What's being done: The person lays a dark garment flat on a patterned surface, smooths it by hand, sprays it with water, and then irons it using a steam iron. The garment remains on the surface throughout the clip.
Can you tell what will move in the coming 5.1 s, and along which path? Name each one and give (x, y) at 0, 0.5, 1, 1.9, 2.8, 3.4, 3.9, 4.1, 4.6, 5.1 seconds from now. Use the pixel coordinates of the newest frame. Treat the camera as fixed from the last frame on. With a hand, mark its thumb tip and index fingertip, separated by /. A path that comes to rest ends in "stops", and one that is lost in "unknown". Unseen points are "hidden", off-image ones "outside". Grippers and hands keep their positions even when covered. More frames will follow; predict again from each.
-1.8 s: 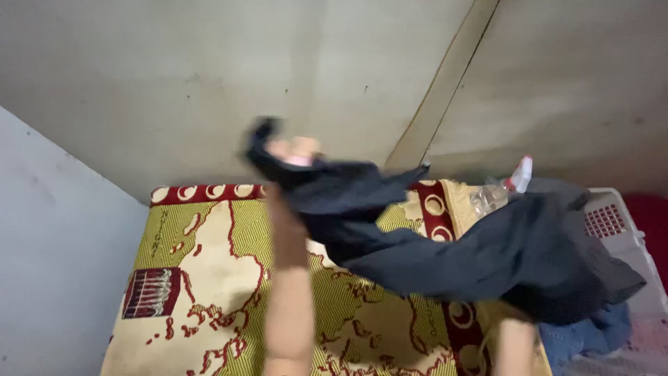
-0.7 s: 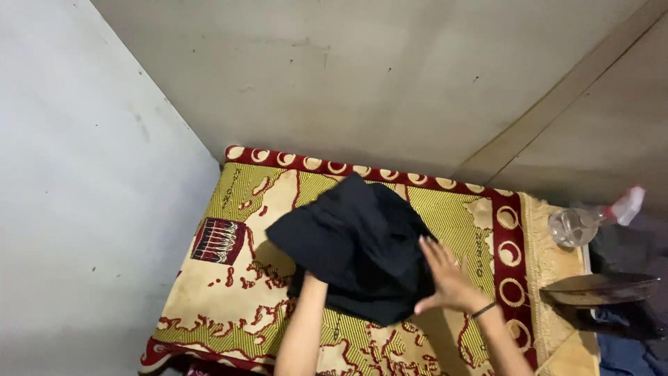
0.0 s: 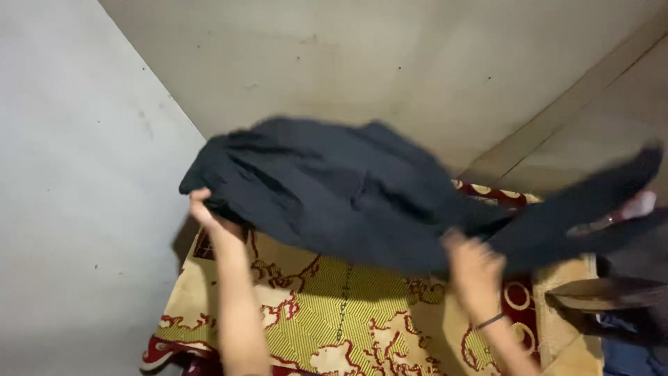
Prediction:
dark navy trousers: (376, 204) (349, 258) (347, 257) (357, 265) (352, 265) (362, 234) (352, 240) (355, 235) stops
left hand: (206, 194)/(212, 173) (184, 264)/(174, 253) (316, 214)/(327, 203) (279, 198)/(281, 192) (273, 194)/(267, 197) (303, 174)/(299, 169) (297, 175)/(302, 175) (292, 173)/(297, 172) (290, 175)/(296, 173) (299, 177)/(305, 174)
right hand: (467, 249)/(463, 243) (465, 296)/(463, 281) (513, 227)/(539, 225) (511, 264)/(529, 248) (503, 251)/(509, 251) (544, 212)/(554, 199) (523, 279)/(536, 279) (538, 268)/(537, 271) (503, 203)/(494, 194) (520, 211)/(514, 208)

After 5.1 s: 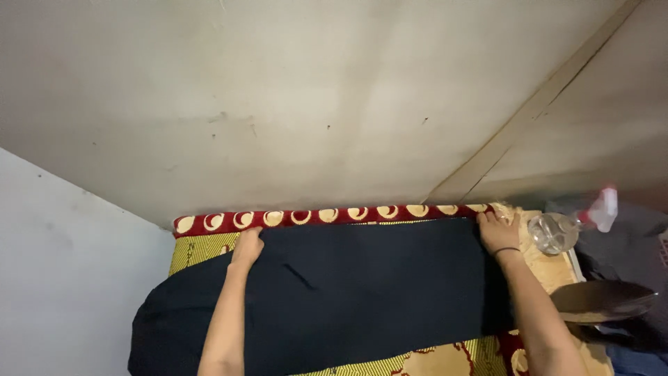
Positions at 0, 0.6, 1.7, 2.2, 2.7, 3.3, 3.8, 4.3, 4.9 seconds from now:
clear spray bottle with white and red nozzle: (569, 225) (569, 225) (569, 225) (569, 225) (569, 225) (569, 225) (569, 225) (550, 223) (427, 308)
left hand: (257, 237)/(264, 231) (248, 241)/(255, 236) (338, 277)/(337, 262) (298, 270)/(275, 253) (350, 277)/(336, 247) (326, 284)/(306, 263) (298, 291)/(273, 275) (298, 292)/(277, 276) (237, 308)/(233, 303)
right hand: (486, 222)/(479, 219) (485, 226)/(479, 221) (444, 260)/(448, 241) (466, 275)/(473, 255) (363, 277)/(363, 256) (418, 294)/(428, 270) (467, 294)/(486, 277) (542, 206)/(595, 207) (406, 285)/(399, 257)

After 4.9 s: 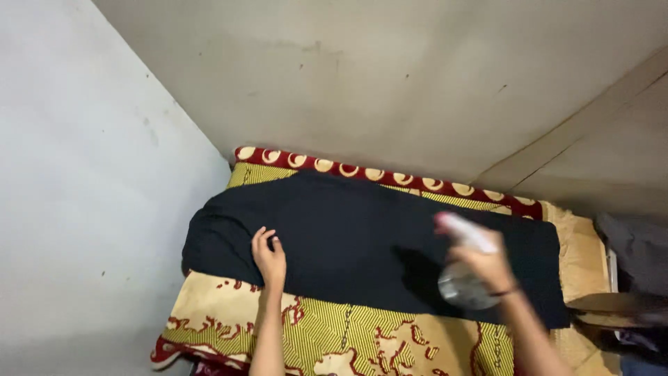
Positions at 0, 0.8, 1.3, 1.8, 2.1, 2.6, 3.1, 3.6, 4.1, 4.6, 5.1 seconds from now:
clear spray bottle with white and red nozzle: (467, 266) (479, 336) (524, 358) (592, 252) (607, 240) (598, 240) (606, 237) stops
black and silver clothes iron: (623, 316) (623, 316) (623, 316) (623, 316) (623, 316) (623, 316) (623, 316) (634, 335) (542, 279) (400, 261) (392, 248)
left hand: (277, 240)/(275, 235) (271, 247)/(273, 242) (359, 248)/(363, 241) (381, 242)/(384, 238) (383, 240)/(385, 234) (384, 243)/(385, 236) (384, 242)/(386, 235) (392, 242)/(394, 236) (384, 235)/(385, 228) (352, 235)/(357, 221) (358, 236)/(357, 219)
right hand: (443, 253)/(442, 226) (467, 323)/(462, 310) (514, 331)/(521, 332) (589, 220)/(641, 224) (601, 214)/(653, 214) (593, 228)/(634, 226) (568, 314)/(587, 311) (652, 355)/(667, 363) (577, 281)/(577, 289) (405, 246)/(399, 248) (392, 236)/(387, 236)

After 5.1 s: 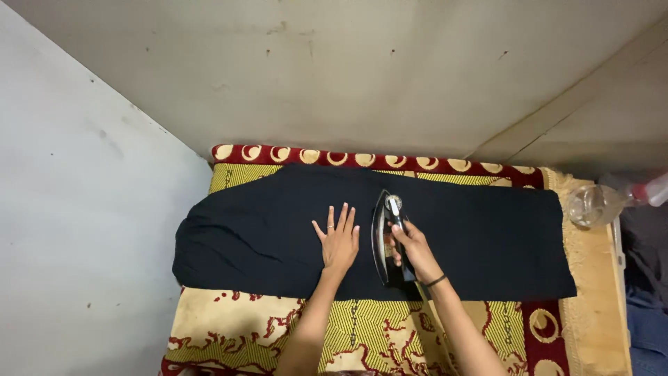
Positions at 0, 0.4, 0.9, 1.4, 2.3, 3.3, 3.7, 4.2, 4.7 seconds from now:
black and silver clothes iron: (395, 239) (392, 234) (396, 235) (405, 237) (451, 243) (413, 243) (465, 248) (479, 248) (396, 250)
right hand: (392, 225)/(387, 225) (389, 221)/(383, 222) (394, 223)/(389, 222) (406, 224)/(401, 221) (453, 227)/(449, 226) (415, 233)/(412, 232) (474, 236)/(470, 236) (480, 242)/(478, 243) (396, 246)/(396, 239)

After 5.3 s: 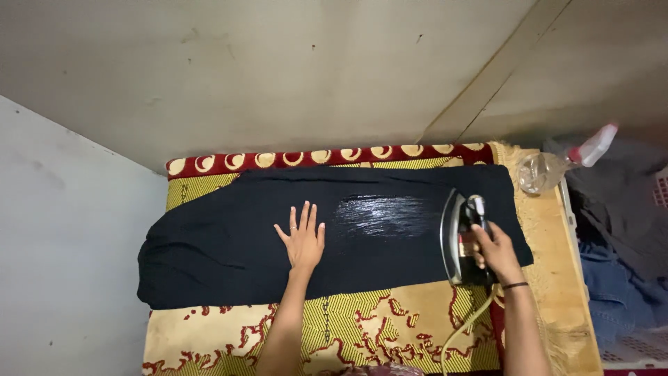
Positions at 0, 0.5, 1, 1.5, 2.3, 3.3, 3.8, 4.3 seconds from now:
black and silver clothes iron: (466, 238) (472, 236) (399, 256) (404, 260) (391, 267) (450, 261) (426, 260) (455, 260)
left hand: (322, 225)/(314, 207) (319, 224)/(310, 205) (307, 222)/(303, 211) (411, 269)/(410, 251) (393, 273)/(392, 254) (460, 268)/(453, 253) (431, 269)/(426, 253) (461, 266)/(454, 250)
right hand: (472, 227)/(469, 225) (483, 216)/(480, 223) (393, 249)/(406, 245) (443, 268)/(440, 264) (509, 252)/(515, 251) (529, 260)/(531, 255) (521, 255)/(522, 251) (535, 257)/(533, 260)

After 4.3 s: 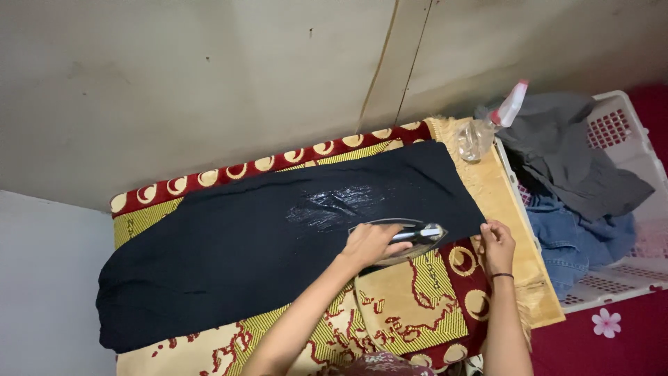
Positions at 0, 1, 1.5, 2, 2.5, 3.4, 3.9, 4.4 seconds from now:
black and silver clothes iron: (402, 240) (430, 231) (361, 242) (353, 242) (380, 227) (357, 227) (327, 237) (372, 212)
left hand: (407, 245)/(401, 230) (438, 236)/(431, 222) (364, 249)/(359, 234) (357, 248)/(353, 234) (388, 231)/(381, 218) (361, 233)/(352, 223) (328, 242)/(320, 232) (379, 215)/(369, 207)
right hand: (486, 222)/(486, 224) (480, 227)/(481, 229) (478, 229)/(477, 231) (477, 212)/(482, 213) (463, 191)/(464, 191) (466, 194)/(465, 194) (465, 194)/(464, 194) (472, 193)/(470, 194)

